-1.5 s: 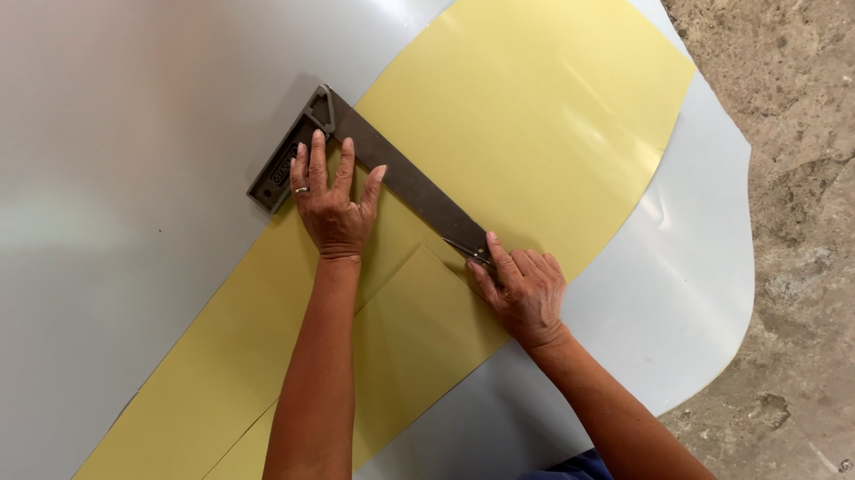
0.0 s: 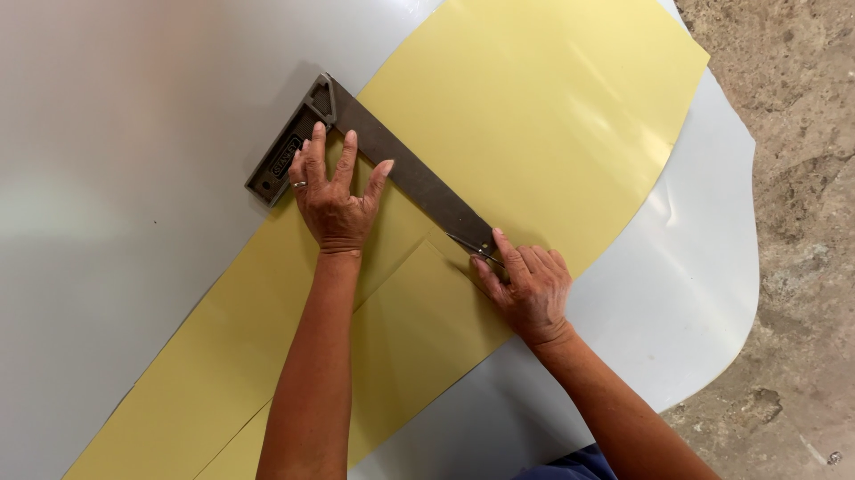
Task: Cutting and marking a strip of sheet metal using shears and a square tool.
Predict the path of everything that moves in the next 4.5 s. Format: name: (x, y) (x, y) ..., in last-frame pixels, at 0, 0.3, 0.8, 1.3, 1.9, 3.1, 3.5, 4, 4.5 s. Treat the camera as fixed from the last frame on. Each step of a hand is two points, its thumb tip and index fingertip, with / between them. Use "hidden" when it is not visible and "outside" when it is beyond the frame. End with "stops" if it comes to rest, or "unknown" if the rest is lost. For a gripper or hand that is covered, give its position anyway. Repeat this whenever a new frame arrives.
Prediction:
metal try square: (370, 136) (369, 134) (363, 132) (356, 137) (350, 138) (351, 135) (345, 132) (343, 144) (342, 150)
pointed metal scriber: (480, 252) (490, 249) (490, 210) (372, 120) (359, 111) (479, 221) (425, 166) (399, 167) (548, 292)
left hand: (388, 161)/(351, 134) (391, 161)/(348, 132) (392, 162)/(352, 127) (386, 164)/(347, 128) (385, 165)/(347, 130) (381, 160)/(341, 124) (381, 163)/(335, 125) (376, 167)/(329, 131) (349, 171)/(314, 145)
right hand: (477, 259)/(495, 229) (485, 260)/(500, 230) (500, 217)/(498, 210) (381, 125)/(384, 127) (372, 108)/(380, 119) (488, 231)/(497, 231) (437, 171)/(431, 164) (431, 173)/(436, 184) (549, 305)/(548, 288)

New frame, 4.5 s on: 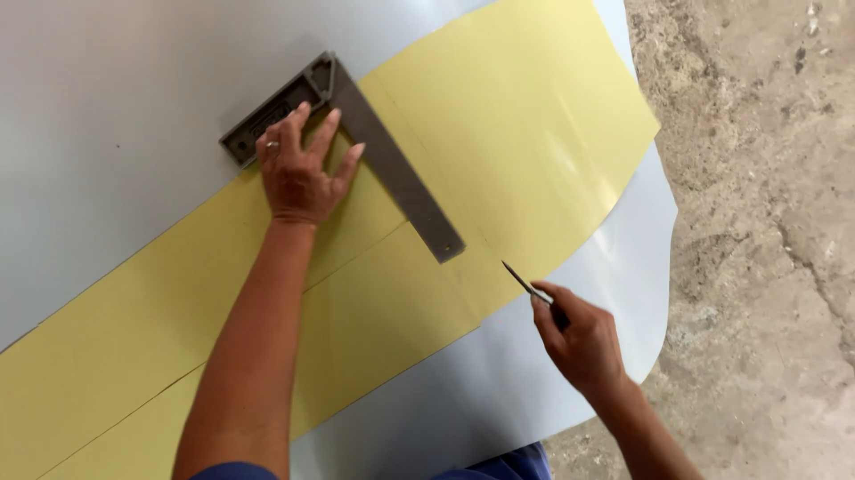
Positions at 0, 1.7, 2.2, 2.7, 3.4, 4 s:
metal try square: (365, 125) outside stops
pointed metal scriber: (532, 289) hidden hidden hidden (223, 230) (223, 230)
long narrow yellow sheet metal strip: (314, 353) (219, 414) (121, 370) (43, 205) outside outside
left hand: (361, 148)/(333, 115) outside/(234, 474) (139, 412)/(150, 405) (121, 196)/(142, 188) outside outside

